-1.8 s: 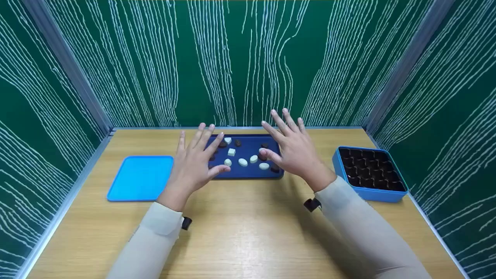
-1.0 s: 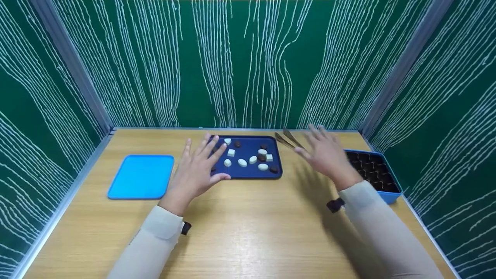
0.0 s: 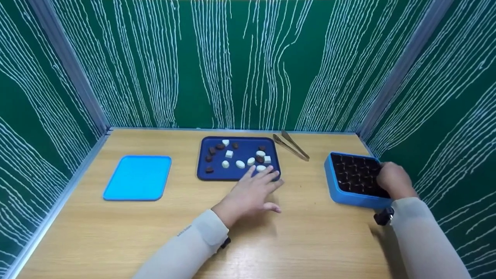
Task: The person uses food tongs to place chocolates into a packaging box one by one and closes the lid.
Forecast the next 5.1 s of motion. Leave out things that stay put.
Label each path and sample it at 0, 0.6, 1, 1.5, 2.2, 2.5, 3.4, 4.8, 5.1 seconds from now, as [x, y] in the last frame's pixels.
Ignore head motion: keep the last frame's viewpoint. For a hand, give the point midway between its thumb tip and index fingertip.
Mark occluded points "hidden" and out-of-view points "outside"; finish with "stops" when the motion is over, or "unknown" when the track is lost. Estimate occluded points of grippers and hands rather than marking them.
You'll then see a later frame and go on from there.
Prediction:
blue chocolate box with compartments: [359, 178] [326, 196] [299, 207] [263, 210] [242, 205] stops
metal food tongs: [291, 146] [291, 146] [291, 146] [291, 146] [291, 146] [291, 146] [286, 142] [242, 144] [241, 144]
left hand: [293, 193] [284, 199] [276, 200] [244, 199] [235, 198] [234, 200] [233, 198] [228, 195] [227, 197]
right hand: [392, 171] [359, 182] [333, 190] [299, 190] [277, 183] [281, 175] [301, 149] [258, 145] [258, 146]

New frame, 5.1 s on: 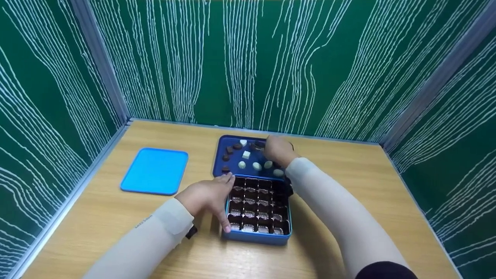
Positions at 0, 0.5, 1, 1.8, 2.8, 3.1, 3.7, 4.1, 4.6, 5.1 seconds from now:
metal food tongs: [261, 146] [273, 155] [274, 156] [277, 156] [292, 167] [291, 180] [285, 183] [282, 184] [283, 180] [297, 145]
brown oval chocolate: [253, 146] [265, 157] [265, 157] [267, 158] [281, 171] [281, 187] hidden hidden hidden [279, 187]
right hand: [277, 150] [288, 153] [289, 153] [292, 155] [312, 173] [309, 180] [303, 177] [296, 180] [300, 178] [313, 149]

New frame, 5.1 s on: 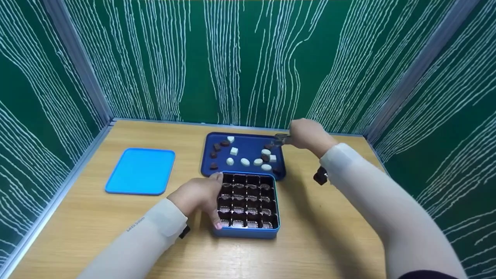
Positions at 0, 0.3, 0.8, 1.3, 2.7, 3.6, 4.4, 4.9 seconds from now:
metal food tongs: [282, 139] [279, 141] [276, 145] [281, 148] [273, 149] [257, 173] [258, 169] [243, 141]
brown round chocolate: [268, 146] [268, 146] [268, 145] [273, 150] [265, 152] [253, 180] stops
right hand: [298, 143] [294, 143] [289, 144] [294, 148] [291, 152] [273, 174] [277, 170] [261, 147]

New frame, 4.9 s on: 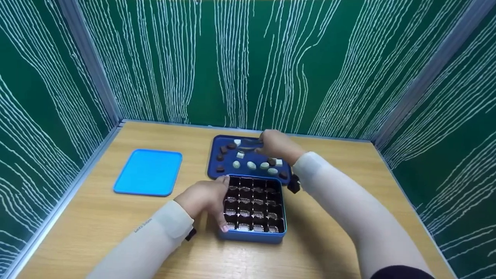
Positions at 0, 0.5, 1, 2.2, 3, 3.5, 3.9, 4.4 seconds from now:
metal food tongs: [250, 144] [241, 145] [251, 146] [270, 153] [262, 157] [253, 175] [249, 177] [247, 178]
brown rounded chocolate: [232, 146] [231, 146] [240, 148] [262, 157] [252, 162] [245, 183] [245, 185] hidden
right hand: [268, 151] [258, 145] [267, 147] [286, 150] [284, 157] [272, 173] [264, 172] [262, 175]

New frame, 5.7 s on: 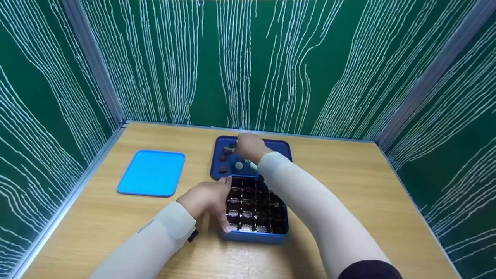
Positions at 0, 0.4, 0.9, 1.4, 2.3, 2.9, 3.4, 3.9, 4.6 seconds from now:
metal food tongs: [232, 149] [242, 153] [248, 153] [248, 154] [247, 169] [239, 177] [235, 181] [239, 175] [288, 150]
brown square chocolate: [227, 150] [236, 156] [240, 158] [240, 158] [237, 177] [235, 184] hidden hidden hidden
right hand: [247, 150] [257, 150] [264, 149] [264, 150] [270, 169] [257, 173] [251, 172] [258, 171] [301, 151]

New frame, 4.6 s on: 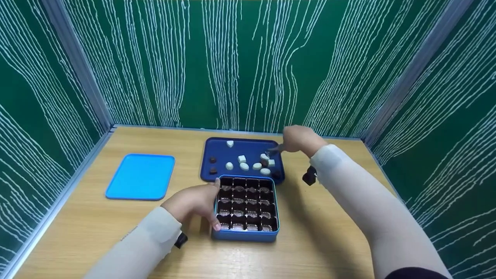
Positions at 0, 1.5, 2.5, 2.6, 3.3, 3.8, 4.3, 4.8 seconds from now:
metal food tongs: [277, 149] [280, 158] [276, 183] [275, 184] [270, 196] [267, 194] [261, 154] [240, 141]
white square chocolate: [271, 163] [275, 161] [266, 189] [266, 191] [263, 199] stops
right hand: [289, 149] [294, 157] [293, 181] [294, 185] [285, 187] [285, 187] [281, 156] [256, 144]

